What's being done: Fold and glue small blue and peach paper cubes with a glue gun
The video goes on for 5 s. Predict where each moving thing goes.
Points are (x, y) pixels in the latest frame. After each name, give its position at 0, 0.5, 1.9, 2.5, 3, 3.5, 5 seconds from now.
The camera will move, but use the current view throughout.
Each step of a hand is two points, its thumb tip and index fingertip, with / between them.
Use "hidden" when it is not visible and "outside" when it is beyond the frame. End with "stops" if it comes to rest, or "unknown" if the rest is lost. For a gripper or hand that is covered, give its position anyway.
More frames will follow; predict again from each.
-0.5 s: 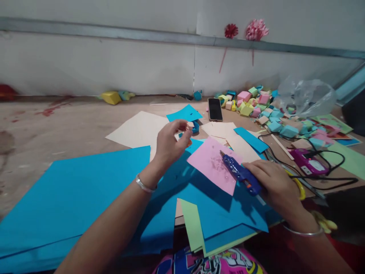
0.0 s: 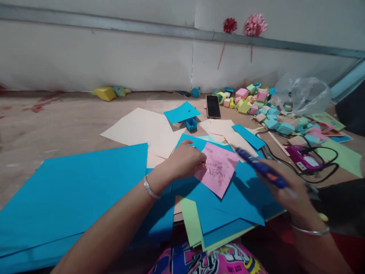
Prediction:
blue glue gun: (261, 168) (264, 163) (249, 164) (247, 164) hidden hidden (232, 186)
peach paper cube with zigzag strip: (197, 132) (206, 143) (210, 146) (211, 146) (211, 146) (211, 147) (242, 137)
left hand: (200, 163)/(201, 167) (207, 146)/(208, 146) (211, 149)/(211, 151) (211, 149)/(211, 151) (210, 149)/(210, 152) (211, 149)/(211, 152) (195, 129)/(195, 121)
right hand: (265, 176)/(259, 162) (255, 179)/(249, 175) (245, 179)/(240, 174) (246, 179)/(240, 175) unknown

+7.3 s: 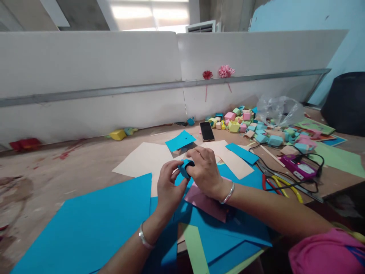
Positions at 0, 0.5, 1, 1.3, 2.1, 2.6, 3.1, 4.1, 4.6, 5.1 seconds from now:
small blue paper cube: (186, 168) (185, 163) (178, 156) (176, 159) (174, 162) (174, 162) (171, 168) (172, 168) (167, 166) (164, 165)
left hand: (188, 176)/(185, 164) (185, 175)/(185, 158) (176, 168)/(176, 153) (170, 165)/(168, 152) (164, 162)/(176, 160) (161, 162)/(171, 162) (165, 162)/(172, 161) (164, 162)/(170, 160) (159, 160)/(166, 160) (157, 160)/(163, 160)
right hand: (186, 165)/(187, 168) (186, 158)/(188, 164) (185, 162)/(181, 160) (184, 167)/(180, 163) (183, 166)/(179, 162) (182, 166)/(177, 162) (179, 172)/(172, 167) (178, 171)/(174, 167) unknown

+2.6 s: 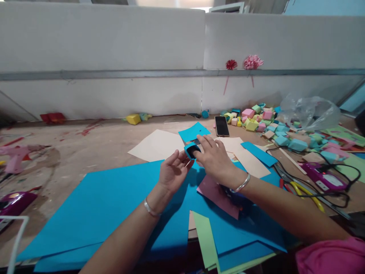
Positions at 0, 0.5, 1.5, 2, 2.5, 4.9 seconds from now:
small blue paper cube: (192, 151) (188, 156) (189, 156) (185, 154) (181, 152) (186, 156)
left hand: (179, 149)/(188, 150) (181, 150)/(188, 150) (180, 150)/(186, 149) (176, 147)/(183, 148) (173, 146)/(179, 147) (178, 149)/(188, 149)

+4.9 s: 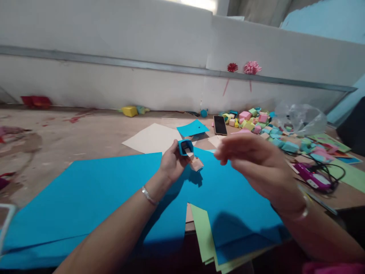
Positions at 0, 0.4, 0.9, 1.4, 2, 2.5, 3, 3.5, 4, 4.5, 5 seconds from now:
peach paper cube with zigzag strip: (196, 164) (198, 164) (200, 162) (207, 162) (206, 165) (207, 168) (208, 168) (210, 161) (208, 156) (209, 157) (206, 158)
small blue paper cube: (185, 148) (186, 148) (190, 149) (191, 151) (198, 153) (200, 152) (198, 153) (202, 154) (199, 154) (203, 155) (202, 156)
left hand: (177, 140)/(188, 140) (176, 141)/(187, 140) (180, 143)/(189, 144) (184, 144)/(192, 142) (193, 146)/(198, 142) (196, 147)/(197, 141) (195, 145)/(198, 142) (205, 154)/(204, 146) (201, 150)/(199, 142) (203, 153)/(202, 144) (208, 157)/(204, 147)
right hand: (222, 159)/(214, 146) (197, 173)/(198, 159) (200, 175)/(200, 156) (205, 165)/(203, 154) (205, 165)/(200, 163) (204, 165)/(202, 161) (205, 165)/(200, 162) (205, 165)/(208, 160) (208, 159)/(209, 152) (208, 162)/(211, 153) (211, 159)/(210, 153)

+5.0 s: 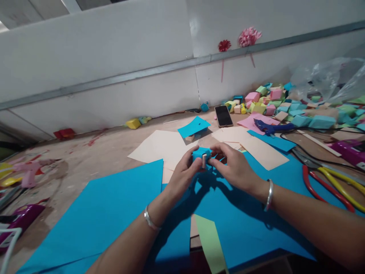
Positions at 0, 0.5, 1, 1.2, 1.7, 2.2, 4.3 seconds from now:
left hand: (204, 159)/(201, 147) (205, 162)/(205, 147) (202, 167)/(204, 153) (203, 169)/(206, 156) (202, 160)/(202, 152) (202, 169)/(203, 155) (202, 181)/(204, 181)
right hand: (210, 159)/(208, 153) (208, 162)/(204, 149) (208, 168)/(201, 150) (209, 168)/(200, 153) (211, 169)/(202, 154) (207, 166)/(202, 154) unknown

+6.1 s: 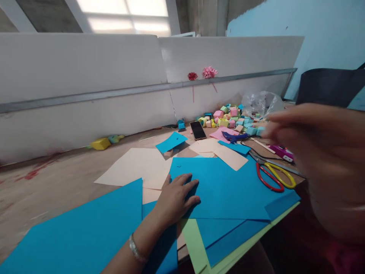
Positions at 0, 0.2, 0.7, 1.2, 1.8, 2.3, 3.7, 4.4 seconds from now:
peach paper rectangle: (230, 156) (230, 156) (230, 156) (230, 156) (230, 156) (230, 156) (210, 146) (197, 169)
left hand: (199, 198)/(199, 182) (196, 190)/(197, 183) (196, 192)/(199, 191) (198, 190)/(196, 186) (203, 193)/(202, 193) (200, 191)/(202, 186) (205, 200)/(206, 199) (183, 173)/(185, 178)

